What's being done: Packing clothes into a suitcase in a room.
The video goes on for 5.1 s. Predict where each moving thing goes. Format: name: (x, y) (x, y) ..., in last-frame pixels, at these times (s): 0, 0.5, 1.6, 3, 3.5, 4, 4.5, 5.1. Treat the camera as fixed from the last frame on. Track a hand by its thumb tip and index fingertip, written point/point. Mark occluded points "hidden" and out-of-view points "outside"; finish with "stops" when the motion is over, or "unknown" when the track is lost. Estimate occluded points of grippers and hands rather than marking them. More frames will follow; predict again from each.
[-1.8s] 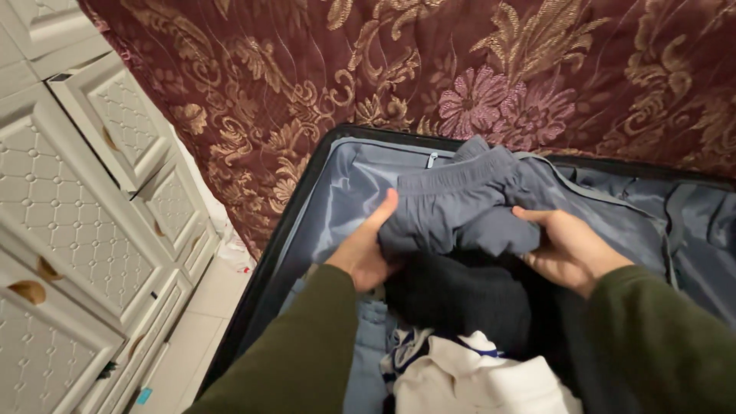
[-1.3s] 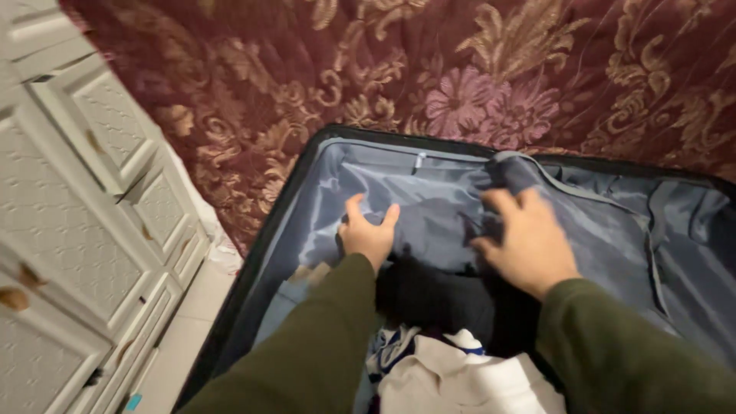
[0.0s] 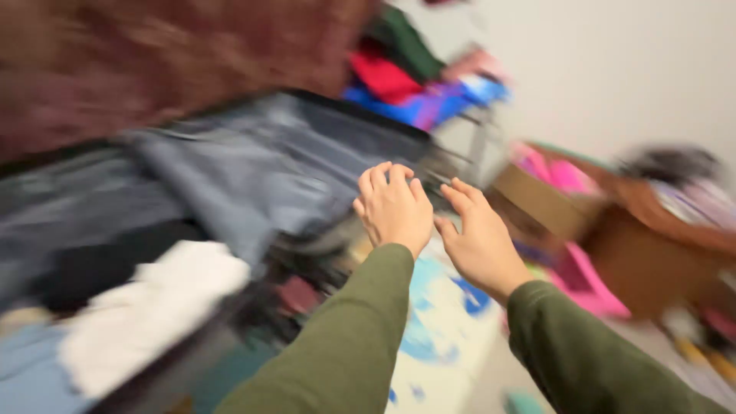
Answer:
left hand: (416, 182)/(410, 177) outside outside outside outside outside outside outside
right hand: (438, 222)/(445, 188) outside outside outside outside outside outside outside

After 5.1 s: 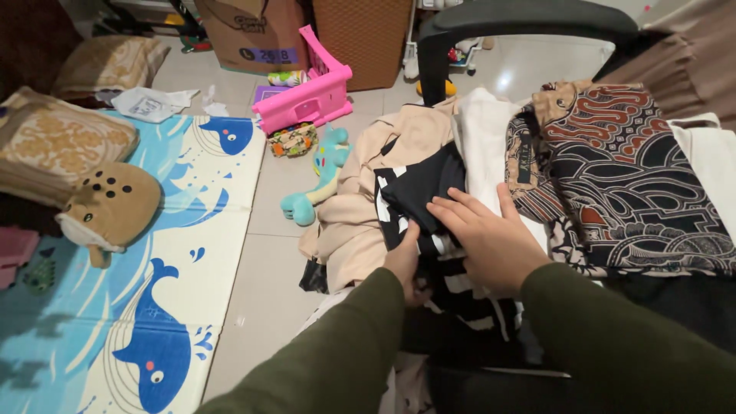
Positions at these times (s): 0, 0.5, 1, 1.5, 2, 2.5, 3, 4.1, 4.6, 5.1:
black and white striped clothing bundle: (425, 219) (432, 211) (427, 207) (293, 179) (34, 186) outside outside hidden hidden hidden
left hand: (410, 218)/(425, 248) (439, 188)/(462, 216) (435, 185)/(434, 203) (268, 143)/(290, 158) outside/(46, 126) outside outside unknown
right hand: (473, 257)/(433, 203) (480, 255)/(445, 197) (501, 230)/(481, 185) (430, 225)/(432, 200) (32, 113)/(23, 80) outside unknown

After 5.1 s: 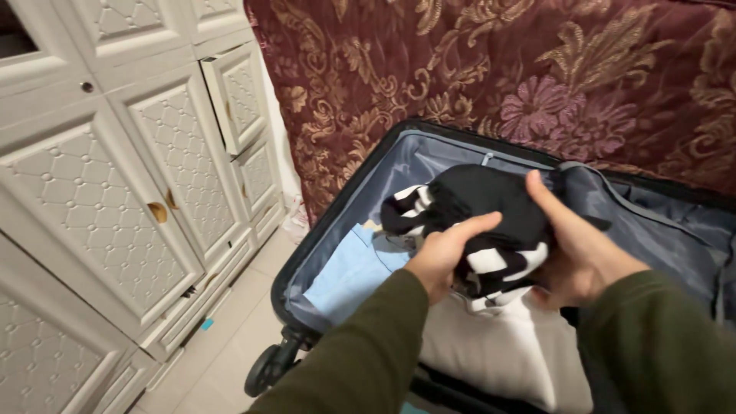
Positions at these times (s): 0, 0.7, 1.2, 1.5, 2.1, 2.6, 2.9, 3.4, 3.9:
gray-blue folded shorts: hidden hidden hidden (526, 210) (526, 210) (526, 210) (526, 210) (479, 185) (478, 187)
black and white striped clothing bundle: (477, 230) (482, 226) (441, 210) (442, 181) (436, 199) (425, 187) (420, 191) (392, 169) (387, 176)
left hand: (490, 216)/(500, 225) (389, 171)/(450, 229) (420, 134)/(412, 138) (441, 139)/(427, 121) (425, 182)/(400, 170) (402, 176)/(372, 165) (434, 182)/(426, 149) (446, 204)/(439, 173) (419, 194)/(426, 168)
right hand: (534, 181)/(507, 235) (544, 204)/(508, 210) (472, 186)/(451, 210) (468, 171)/(454, 176) (446, 189)/(474, 188) (429, 192)/(440, 204) (458, 195)/(461, 205) (465, 207)/(461, 191) (456, 231)/(447, 192)

